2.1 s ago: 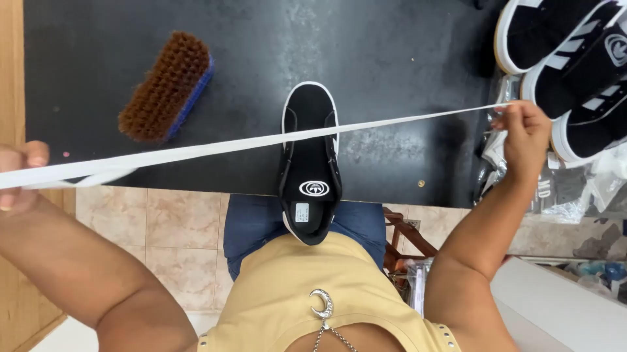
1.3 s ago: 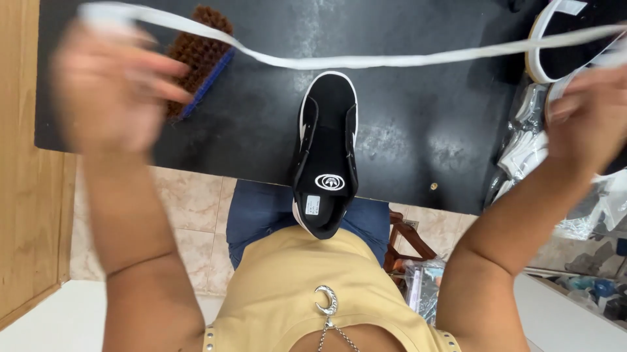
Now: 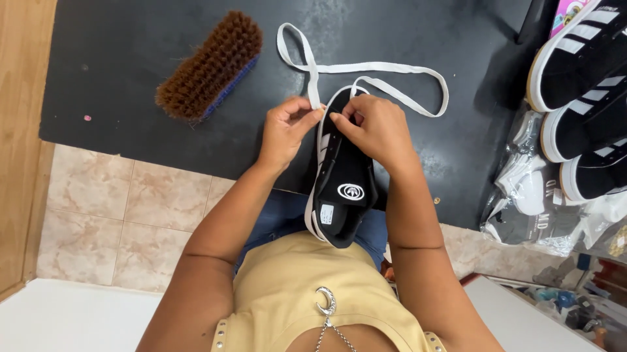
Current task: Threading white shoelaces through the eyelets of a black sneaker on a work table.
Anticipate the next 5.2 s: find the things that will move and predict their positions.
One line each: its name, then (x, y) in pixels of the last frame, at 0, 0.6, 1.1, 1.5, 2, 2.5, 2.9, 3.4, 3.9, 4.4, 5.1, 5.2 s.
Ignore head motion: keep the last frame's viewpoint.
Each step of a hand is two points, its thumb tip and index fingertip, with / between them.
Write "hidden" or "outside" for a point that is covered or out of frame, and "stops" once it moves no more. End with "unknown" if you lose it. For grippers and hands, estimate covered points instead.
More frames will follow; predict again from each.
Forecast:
black sneaker with white stripes: (343, 166) (347, 167) (348, 169) (347, 169) (350, 168) (379, 177) (379, 177) (367, 170) (355, 167) (351, 163) (354, 164) (357, 164)
white flat shoelace: (362, 66) (360, 65) (363, 67) (369, 68) (405, 71) (431, 81) (405, 77) (400, 74) (396, 72) (392, 71) (402, 73) (406, 74)
left hand: (321, 109)/(318, 105) (335, 116)/(327, 112) (337, 125)/(331, 125) (355, 145)/(338, 106) (344, 138)/(325, 103) (426, 155)/(456, 126) (349, 96)/(347, 88) (365, 138)/(368, 138) (364, 134)/(361, 133) (361, 125)/(359, 124) (375, 127)/(366, 127) (380, 135)/(370, 137)
right hand: (333, 117)/(345, 123) (349, 114)/(347, 120) (347, 136)/(346, 129) (345, 131)/(346, 129) (490, 134)/(492, 141) (427, 137)/(435, 135) (430, 127)/(443, 103) (385, 121)/(396, 108) (380, 124)/(388, 111) (373, 120)/(380, 109) (403, 126)/(401, 85) (403, 127)/(402, 84)

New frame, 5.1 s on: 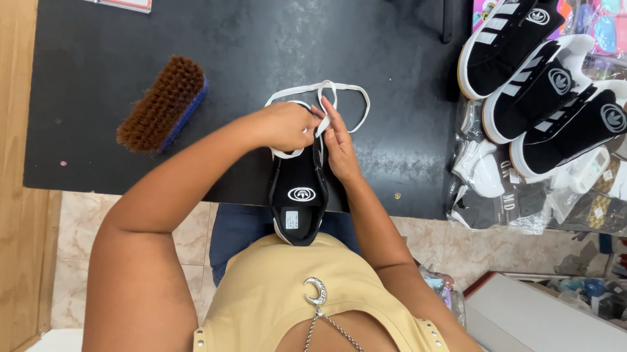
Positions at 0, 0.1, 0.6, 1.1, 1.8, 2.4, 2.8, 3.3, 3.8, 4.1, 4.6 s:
white flat shoelace: (322, 86) (322, 87) (308, 84) (305, 93) (301, 90) (300, 89) (303, 89) (306, 94) (310, 97) (308, 101) (273, 109)
left hand: (309, 136)/(306, 138) (310, 142)/(306, 145) (299, 245)/(301, 240) (308, 173)/(301, 178) (289, 146)/(305, 155) (294, 145)/(305, 153) (296, 148)/(307, 153) (295, 131)/(306, 122) (306, 126)/(296, 84) (300, 120)/(322, 98) (299, 225)/(317, 242)
right hand: (329, 131)/(326, 96) (328, 132)/(326, 96) (340, 135)/(325, 101) (309, 177)/(306, 166) (479, 256)/(480, 260) (437, 248)/(424, 249) (424, 233)/(404, 221) (310, 146)/(314, 113) (314, 123)/(311, 126) (310, 122)/(312, 134) (292, 121)/(285, 107)

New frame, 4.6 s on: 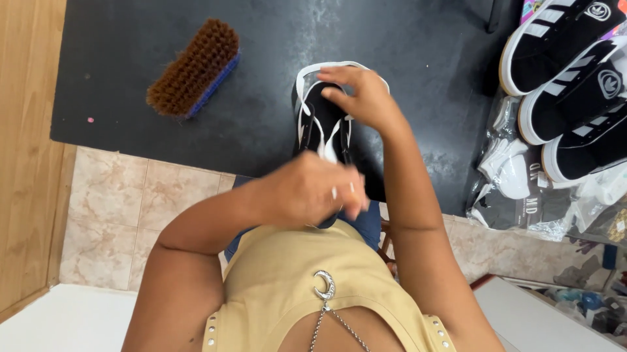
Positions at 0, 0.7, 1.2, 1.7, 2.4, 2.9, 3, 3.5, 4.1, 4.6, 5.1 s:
white flat shoelace: (325, 66) (317, 138) (324, 136) (323, 135) (327, 95) (330, 106) (330, 108) (331, 111) (325, 153) (341, 105) (342, 112)
left hand: (343, 191)/(351, 214) (298, 151)/(280, 148) (318, 163)/(303, 151) (308, 154)/(296, 160) (320, 193)/(299, 204) (318, 208)/(293, 220) (318, 214)/(293, 226) (311, 221)/(287, 229) (323, 192)/(297, 194) (260, 160)/(267, 146) (325, 123)/(325, 118)
right hand: (324, 93)/(317, 78) (358, 74)/(352, 69) (349, 92)/(354, 93) (331, 100)/(342, 108) (352, 74)/(344, 117) (355, 67)/(337, 118) (355, 68)/(334, 116) (360, 65)/(329, 105) (315, 139)/(318, 134) (564, 186)/(517, 210) (571, 201)/(563, 183)

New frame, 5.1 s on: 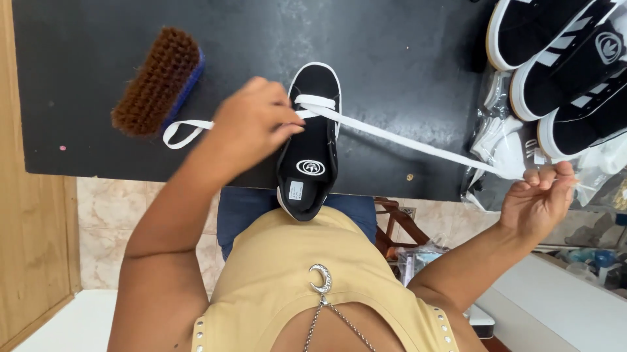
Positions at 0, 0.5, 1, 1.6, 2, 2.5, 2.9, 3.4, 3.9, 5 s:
white flat shoelace: (319, 110) (340, 113) (326, 107) (325, 106) (325, 105) (324, 105) (327, 107) (310, 112) stops
left hand: (299, 128)/(299, 123) (327, 106)/(320, 111) (320, 125)/(318, 124) (323, 124)/(317, 129) (323, 121)/(313, 130) (326, 119)/(311, 131) (324, 119)/(311, 129) (165, 103)/(166, 110) (289, 142)/(268, 144) (246, 156)/(229, 164)
right hand: (571, 181)/(562, 163) (475, 139)/(472, 119) (347, 124)/(345, 122) (346, 117)/(344, 120) (338, 120)/(340, 120) (340, 116)/(342, 110) (324, 141)/(342, 110) (323, 134)/(350, 107) (320, 137)/(343, 104) (324, 135)/(338, 100)

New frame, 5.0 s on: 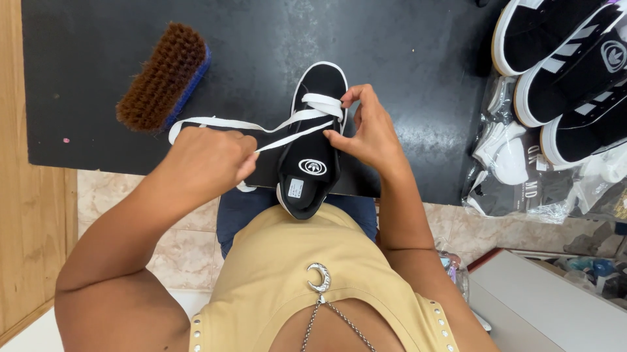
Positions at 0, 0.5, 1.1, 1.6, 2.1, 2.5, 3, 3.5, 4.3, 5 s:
white flat shoelace: (315, 113) (314, 111) (325, 111) (280, 123) (273, 122) (293, 105) (308, 104) (309, 103) (309, 100) (332, 120)
left hand: (253, 155)/(236, 162) (308, 162)/(298, 176) (277, 120)/(265, 141) (107, 161)/(120, 182) outside/(24, 236) (189, 123)/(189, 114) (296, 107)/(289, 101) (300, 104)/(298, 96) (323, 131)/(306, 106) (313, 119)/(295, 122)
right hand: (331, 136)/(346, 101) (320, 188)/(315, 187) (448, 162)/(452, 168) (320, 118)/(319, 113) (328, 104)/(321, 107) (320, 112)/(323, 114) (315, 116)/(318, 116) (314, 116)/(317, 115) (316, 114)/(315, 112) (463, 206)/(462, 206)

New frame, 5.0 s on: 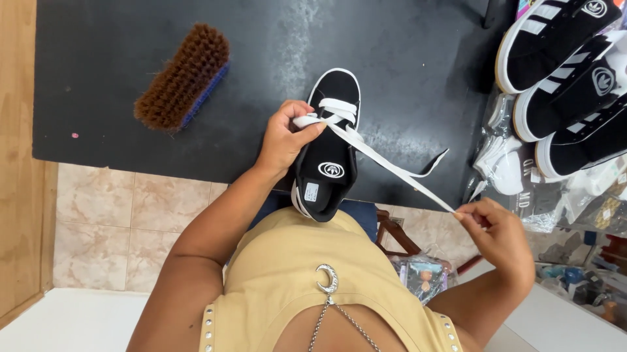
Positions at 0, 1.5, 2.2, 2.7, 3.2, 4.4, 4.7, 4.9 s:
left hand: (322, 125)/(304, 128) (325, 141)/(324, 100) (318, 135)/(316, 98) (322, 133)/(316, 116) (360, 160)/(377, 140) (309, 155)/(306, 153) (338, 140)/(333, 144) (337, 143)/(335, 142)
right hand: (459, 215)/(458, 215) (359, 168)/(359, 149) (425, 202)/(428, 200) (483, 178)/(483, 175) (559, 211)/(555, 201) (387, 151)/(386, 146) (364, 140)/(364, 140) (365, 134)/(366, 135)

